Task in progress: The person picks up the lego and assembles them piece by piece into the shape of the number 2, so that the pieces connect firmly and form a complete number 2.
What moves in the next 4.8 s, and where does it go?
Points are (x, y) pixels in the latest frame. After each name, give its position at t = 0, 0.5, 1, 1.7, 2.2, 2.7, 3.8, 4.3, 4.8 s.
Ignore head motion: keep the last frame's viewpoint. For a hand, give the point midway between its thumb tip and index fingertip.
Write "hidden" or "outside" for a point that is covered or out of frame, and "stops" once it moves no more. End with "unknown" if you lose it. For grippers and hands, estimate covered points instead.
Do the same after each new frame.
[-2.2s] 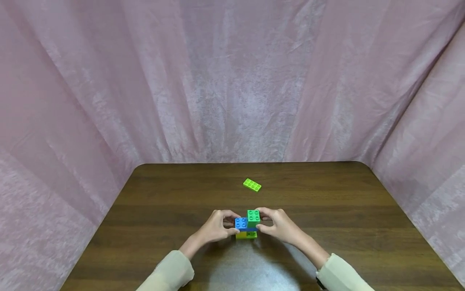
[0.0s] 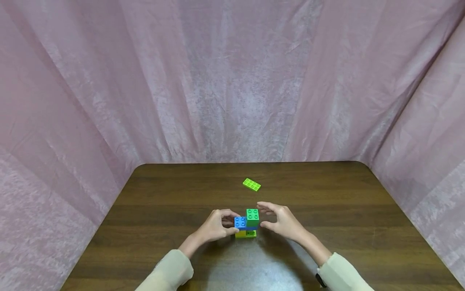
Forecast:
right hand: (257, 213) (263, 197) (259, 188) (258, 185) (256, 189) stops

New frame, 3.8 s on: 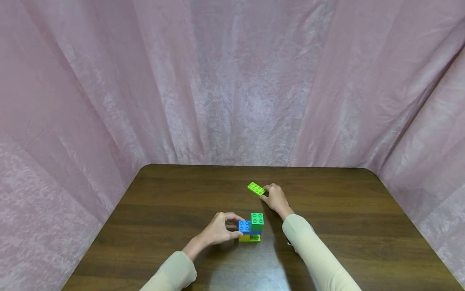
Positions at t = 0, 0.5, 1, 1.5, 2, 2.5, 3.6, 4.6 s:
lime green flat lego plate: (256, 188) (257, 189) (258, 190) (258, 191) (257, 192) (257, 194) (252, 209) (252, 215)
right hand: (260, 193) (258, 191) (259, 192) (261, 193) (260, 195) (260, 196) (257, 211) (256, 216)

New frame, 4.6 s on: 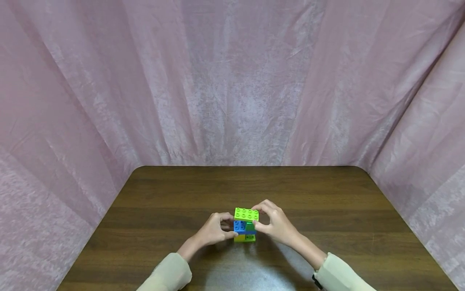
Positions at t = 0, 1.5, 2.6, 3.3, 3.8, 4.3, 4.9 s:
lime green flat lego plate: (246, 214) (246, 216) (245, 217) (246, 218) (245, 216) (249, 202) (252, 192)
stack of green, blue and yellow lego bricks: (245, 230) (245, 230) (245, 231) (245, 232) (245, 232) (247, 223) (247, 216)
left hand: (237, 228) (237, 228) (237, 228) (237, 228) (236, 227) (239, 216) (239, 219)
right hand: (250, 216) (250, 217) (249, 219) (249, 218) (249, 217) (254, 203) (257, 193)

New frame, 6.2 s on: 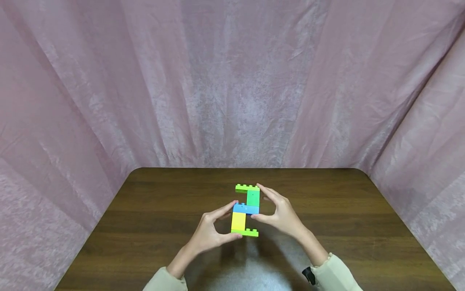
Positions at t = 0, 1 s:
lime green flat lego plate: (247, 188) (245, 205)
stack of green, blue and yellow lego bricks: (246, 213) (246, 226)
left hand: (238, 217) (239, 236)
right hand: (251, 199) (250, 216)

